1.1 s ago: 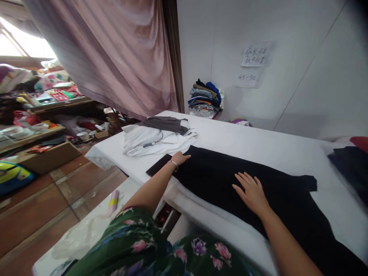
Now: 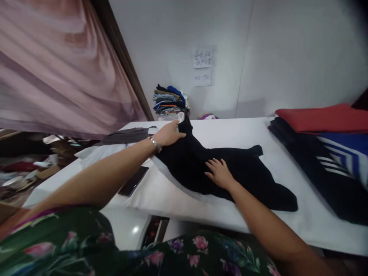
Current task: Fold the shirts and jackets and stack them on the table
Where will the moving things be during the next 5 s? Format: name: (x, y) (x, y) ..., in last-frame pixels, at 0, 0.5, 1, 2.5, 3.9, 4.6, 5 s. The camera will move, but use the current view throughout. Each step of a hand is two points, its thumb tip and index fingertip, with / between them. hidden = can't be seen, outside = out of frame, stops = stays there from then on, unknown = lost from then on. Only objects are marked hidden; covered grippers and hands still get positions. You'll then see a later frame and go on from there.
black and white top: (216, 170) (236, 175) (246, 184) (242, 173) (244, 175) (240, 173) (215, 168)
left hand: (185, 135)/(182, 124) (259, 153)/(261, 144) unknown

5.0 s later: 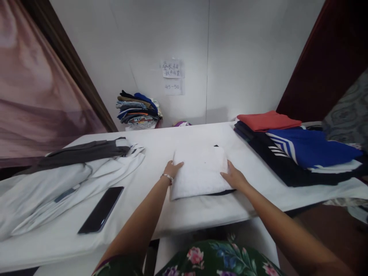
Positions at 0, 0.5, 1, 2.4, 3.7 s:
left hand: (183, 163)/(173, 160) (192, 170)/(186, 161) (191, 171)/(186, 162) (182, 163)/(179, 162) (186, 169)/(180, 163)
right hand: (222, 173)/(228, 160) (201, 156)/(205, 148) (204, 156)/(208, 150) (227, 175)/(230, 164) (197, 158)/(198, 154)

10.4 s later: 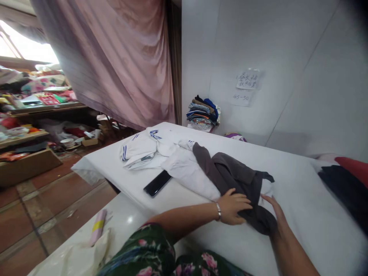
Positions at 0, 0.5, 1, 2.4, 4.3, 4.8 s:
gray and white hooded jacket: (225, 180) (258, 194) (252, 192) (242, 194) (260, 199) (254, 199)
left hand: (246, 223)/(252, 209) (223, 189)/(225, 183) (215, 168)/(220, 161) (227, 178)/(229, 173) (205, 156)/(206, 158) (208, 162)/(198, 158)

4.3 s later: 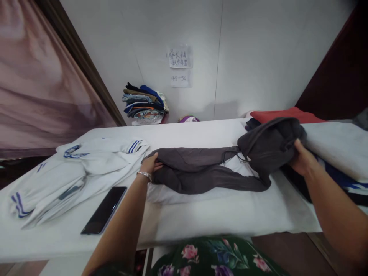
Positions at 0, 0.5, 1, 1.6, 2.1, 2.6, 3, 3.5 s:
gray and white hooded jacket: (213, 169) (210, 170) (204, 157) (186, 153) (193, 150) (201, 155) (200, 155) (198, 153)
left hand: (156, 153)/(159, 154) (163, 158)/(152, 158) (143, 145)/(138, 143) (148, 155)/(140, 155) (170, 160)/(169, 161) (240, 213)/(236, 210) (227, 174)/(226, 177) (171, 152)/(170, 151)
right hand: (295, 135)/(281, 135) (259, 160)/(264, 153) unknown

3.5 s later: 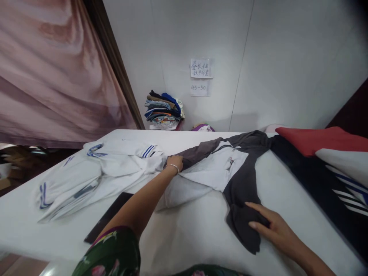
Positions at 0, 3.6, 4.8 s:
gray and white hooded jacket: (213, 169) (200, 166) (224, 184)
left hand: (184, 163)/(182, 161) (161, 204)/(156, 194) (153, 228)/(156, 215)
right hand: (251, 221)/(244, 204) (246, 161)/(246, 157) (270, 184)/(265, 176)

